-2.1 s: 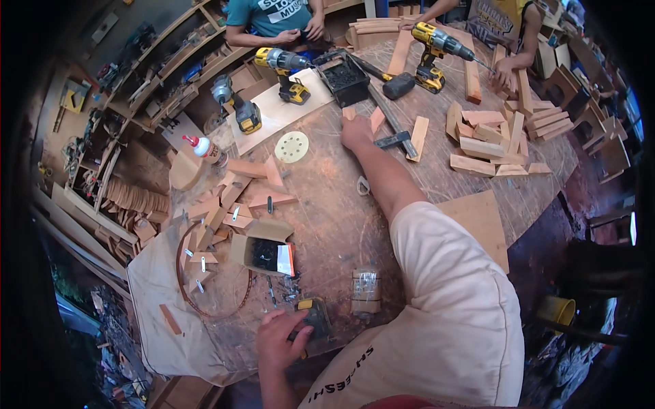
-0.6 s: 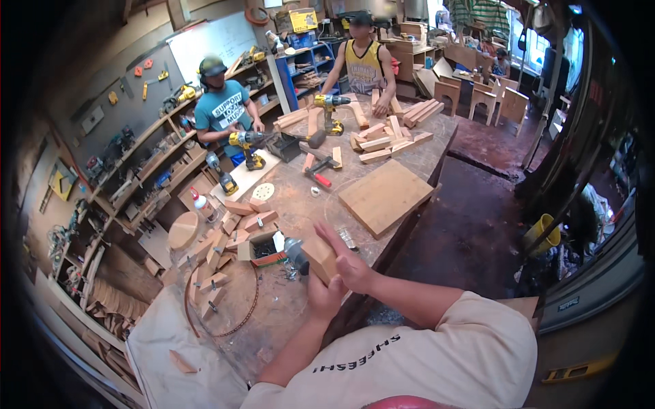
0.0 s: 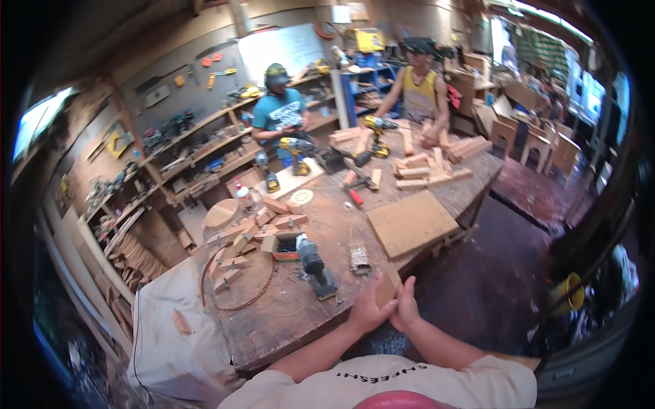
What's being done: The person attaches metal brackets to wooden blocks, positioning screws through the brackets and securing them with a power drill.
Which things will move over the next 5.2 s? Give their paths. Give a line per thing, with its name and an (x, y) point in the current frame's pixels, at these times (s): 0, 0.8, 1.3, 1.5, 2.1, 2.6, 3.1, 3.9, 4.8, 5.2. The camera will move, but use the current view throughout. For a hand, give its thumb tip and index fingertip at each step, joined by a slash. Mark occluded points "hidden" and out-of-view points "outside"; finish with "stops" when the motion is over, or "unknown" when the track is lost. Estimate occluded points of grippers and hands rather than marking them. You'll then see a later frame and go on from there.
angle-cut wooden block: (387, 285) (385, 292) (392, 295) (379, 306) (272, 325) (287, 302) (293, 305) hidden hidden hidden
small flat metal bracket: hidden hidden hidden hidden hidden hidden hidden (385, 267) (301, 234) (286, 253)
left hand: (394, 300)/(383, 278) (392, 304)/(380, 283) (396, 309)/(387, 291) (381, 312)/(378, 304) (260, 310)/(275, 312) (285, 301)/(284, 293) (291, 304)/(292, 295) unknown
right hand: (415, 276)/(387, 268) (411, 272)/(380, 269) (418, 271)/(386, 270) (420, 268)/(395, 265) (374, 300)/(371, 296) (365, 285)/(367, 280) (370, 272)/(375, 270) (379, 269)/(384, 266) (311, 241)/(306, 236) (293, 260)/(290, 257)

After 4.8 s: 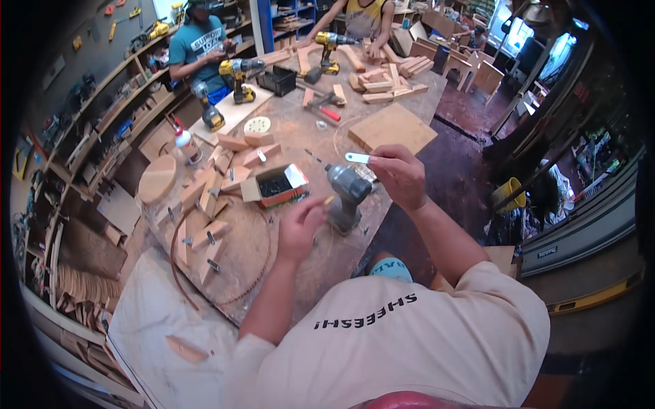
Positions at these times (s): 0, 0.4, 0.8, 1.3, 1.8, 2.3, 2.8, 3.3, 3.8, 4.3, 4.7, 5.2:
small flat metal bracket: (357, 157) (339, 188) (331, 233) (315, 241) (323, 238) (321, 237) (318, 230) (316, 225) (316, 231) (312, 230) (308, 225) (309, 234)
left hand: (317, 207)/(322, 197) (329, 187)/(336, 183) (331, 237)/(334, 235) (318, 243)/(325, 239) (327, 241)/(333, 234) (327, 242)/(332, 234) (322, 235)/(328, 226) (319, 234)/(323, 220) (319, 238)/(326, 231) (311, 235)/(310, 218) (308, 234)/(306, 216) (308, 239)/(315, 227)
right hand: (371, 163)/(372, 157) (357, 193)/(356, 190) (342, 230)/(335, 225) (319, 234)/(316, 227) (326, 229)/(325, 224) (326, 230)/(326, 225) (323, 223)/(319, 216) (322, 213)/(318, 203) (319, 222)/(321, 218) (320, 226)/(322, 219) (320, 238)/(321, 230) (322, 246)/(324, 241)

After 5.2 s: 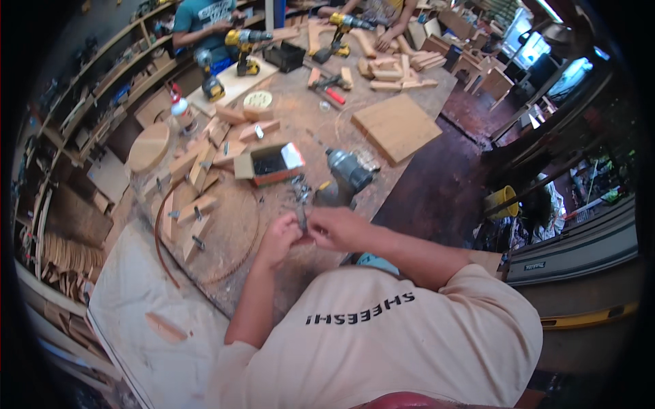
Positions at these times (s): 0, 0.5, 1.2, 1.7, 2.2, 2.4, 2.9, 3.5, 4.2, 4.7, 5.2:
small flat metal bracket: (302, 219) (299, 239) (267, 226) (260, 231) (256, 217) (254, 184) hidden hidden hidden hidden hidden
left hand: (299, 223)/(308, 211) (294, 223)/(301, 225) (268, 219)/(275, 217) (263, 227)/(269, 227) (261, 211)/(267, 210) (262, 179)/(264, 181) (269, 161)/(269, 158) (268, 164)/(266, 161) (259, 162)/(256, 161) (275, 167)/(270, 166) (275, 168)/(269, 165)
right hand: (314, 233)/(317, 228) (313, 251)/(314, 247) (311, 232)/(312, 229) (295, 190)/(299, 190) (299, 194)/(298, 187) (301, 202)/(301, 197) (327, 234)/(326, 233) stops

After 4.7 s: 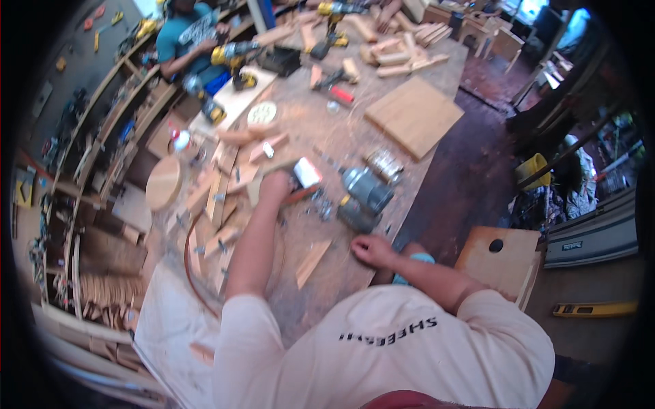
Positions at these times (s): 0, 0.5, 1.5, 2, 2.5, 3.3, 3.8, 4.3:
grey cordless impact driver: (364, 194) (364, 194) (364, 194) (361, 213) (369, 227) stops
small black screw: hidden hidden (284, 181) (293, 177) (308, 181) (308, 188) stops
left hand: (294, 182)/(289, 180) (294, 182)/(289, 179) (284, 173)/(291, 178) (300, 174)/(304, 177) (304, 175)/(310, 178) (306, 179)/(306, 183) stops
right hand: (355, 246)/(354, 242) (354, 246)/(353, 242) (382, 224)/(387, 218) (350, 218)/(350, 201) (358, 234)/(357, 221) (356, 237)/(354, 219) stops

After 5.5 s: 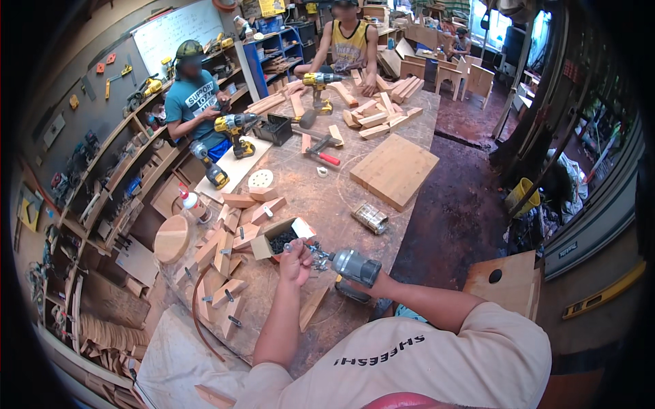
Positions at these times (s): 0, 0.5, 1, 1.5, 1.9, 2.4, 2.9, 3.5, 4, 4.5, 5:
small flat metal bracket: (288, 247) (300, 277) (311, 302) (308, 297) (313, 310) (315, 315) (316, 311) (314, 309) (316, 306) (313, 310) (310, 312)
small black screw: (307, 247) (302, 242) (298, 236) (297, 238) (299, 236) (299, 235) (299, 235) (299, 235) (299, 235) hidden hidden
left hand: (298, 237)/(302, 240) (316, 279)/(311, 280) (318, 310)/(307, 295) (308, 301)/(308, 291) (313, 309)/(321, 306) (317, 317)/(319, 313) (317, 312)/(318, 311) (316, 311)/(316, 308) (314, 308)/(312, 308) (312, 307)/(310, 313) (310, 307)/(309, 313)
right hand: (349, 284)/(345, 270) (350, 285)/(348, 274) (353, 279)/(353, 269) (353, 280)/(352, 270) (354, 278)/(354, 269) (356, 280)/(355, 269) (385, 310)/(386, 302) (320, 306)/(310, 294) (325, 306)/(312, 294) (319, 315)/(314, 301) (325, 317)/(312, 302)

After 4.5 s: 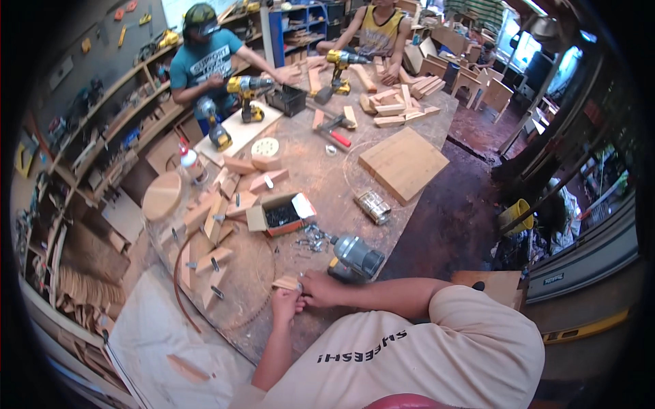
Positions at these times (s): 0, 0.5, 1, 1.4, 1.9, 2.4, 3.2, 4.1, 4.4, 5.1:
right hand: (305, 295)/(303, 280) (311, 298)/(300, 281) (314, 298)/(298, 280) (317, 299)/(300, 282) (313, 297)/(298, 282) (316, 298)/(296, 282) stops

